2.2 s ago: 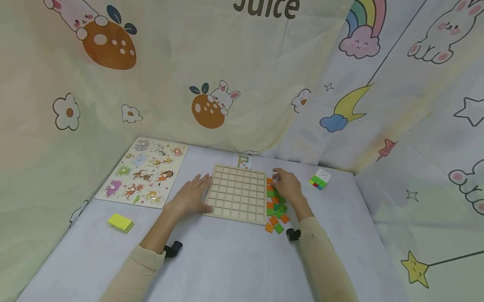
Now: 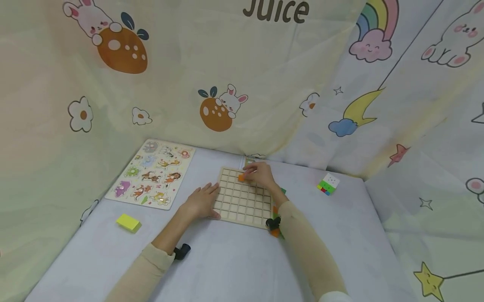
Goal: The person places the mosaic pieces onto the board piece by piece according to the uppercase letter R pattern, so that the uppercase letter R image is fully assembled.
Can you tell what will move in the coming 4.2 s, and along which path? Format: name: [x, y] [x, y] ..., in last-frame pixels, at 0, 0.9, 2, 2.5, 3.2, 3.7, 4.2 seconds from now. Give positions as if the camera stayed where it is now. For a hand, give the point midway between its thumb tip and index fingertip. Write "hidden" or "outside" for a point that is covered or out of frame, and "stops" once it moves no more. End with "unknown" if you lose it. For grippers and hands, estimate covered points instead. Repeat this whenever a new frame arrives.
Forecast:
green square mosaic tile: [282, 197] [282, 197] [282, 197] [283, 196] [277, 191] [263, 187] [254, 181]
right hand: [244, 173] [251, 174] [287, 193] [286, 196] [279, 187] [267, 183] [258, 178]

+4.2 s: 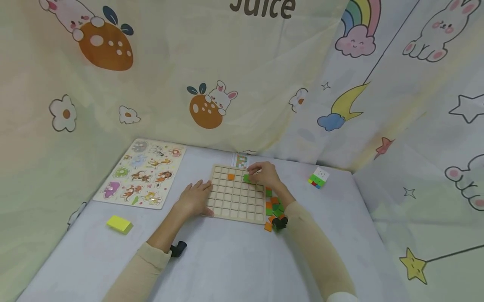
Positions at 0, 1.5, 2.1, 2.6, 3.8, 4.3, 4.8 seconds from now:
orange square mosaic tile: [269, 188] [269, 188] [269, 188] [269, 188] [265, 183] [253, 179] [246, 179]
right hand: [250, 174] [249, 175] [266, 181] [271, 187] [268, 179] [256, 175] [250, 175]

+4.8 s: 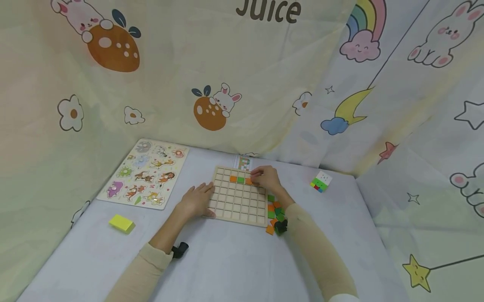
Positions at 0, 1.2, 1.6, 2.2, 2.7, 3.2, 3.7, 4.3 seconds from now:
dark green quarter-circle mosaic tile: hidden hidden hidden hidden [277, 188] [278, 189] [276, 186] [266, 181]
right hand: [252, 177] [249, 179] [250, 180] [269, 180] [279, 189] [280, 190] [277, 187] [267, 178]

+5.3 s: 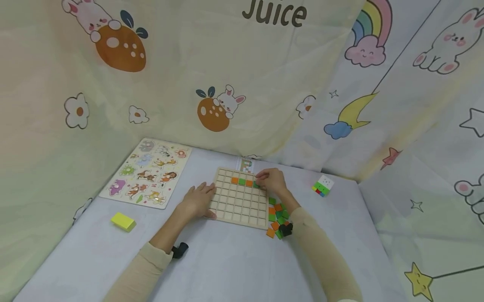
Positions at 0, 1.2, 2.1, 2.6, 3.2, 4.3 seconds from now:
green square mosaic tile: [272, 200] [272, 200] [272, 200] [272, 199] [256, 189] [234, 187]
right hand: [258, 180] [271, 184] [275, 197] [274, 196] [259, 187] [236, 183]

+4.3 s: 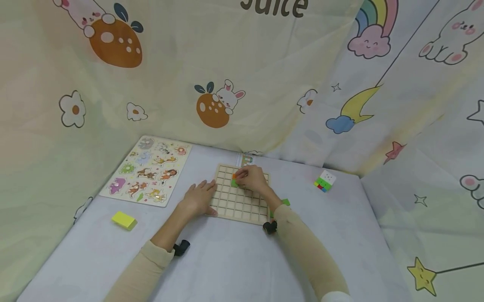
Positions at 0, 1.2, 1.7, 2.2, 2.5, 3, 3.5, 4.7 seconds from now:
orange square mosaic tile: [280, 204] [280, 204] [280, 204] [280, 204] [280, 204] [281, 204] [271, 195] [233, 190]
right hand: [237, 180] [260, 180] [274, 185] [280, 197] [280, 202] [280, 204] [274, 192] [235, 186]

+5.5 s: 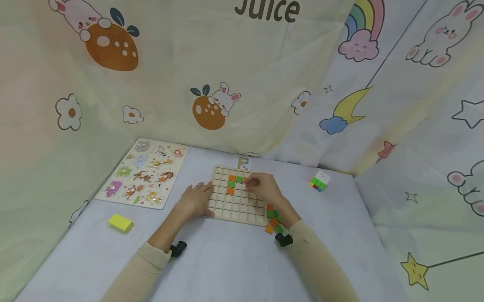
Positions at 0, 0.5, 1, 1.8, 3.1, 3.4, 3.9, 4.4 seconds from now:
green square mosaic tile: [284, 205] [284, 205] [285, 206] [276, 201] [238, 192] stops
right hand: [247, 187] [272, 194] [284, 204] [277, 194] [240, 188] [240, 188] [242, 191] [241, 192]

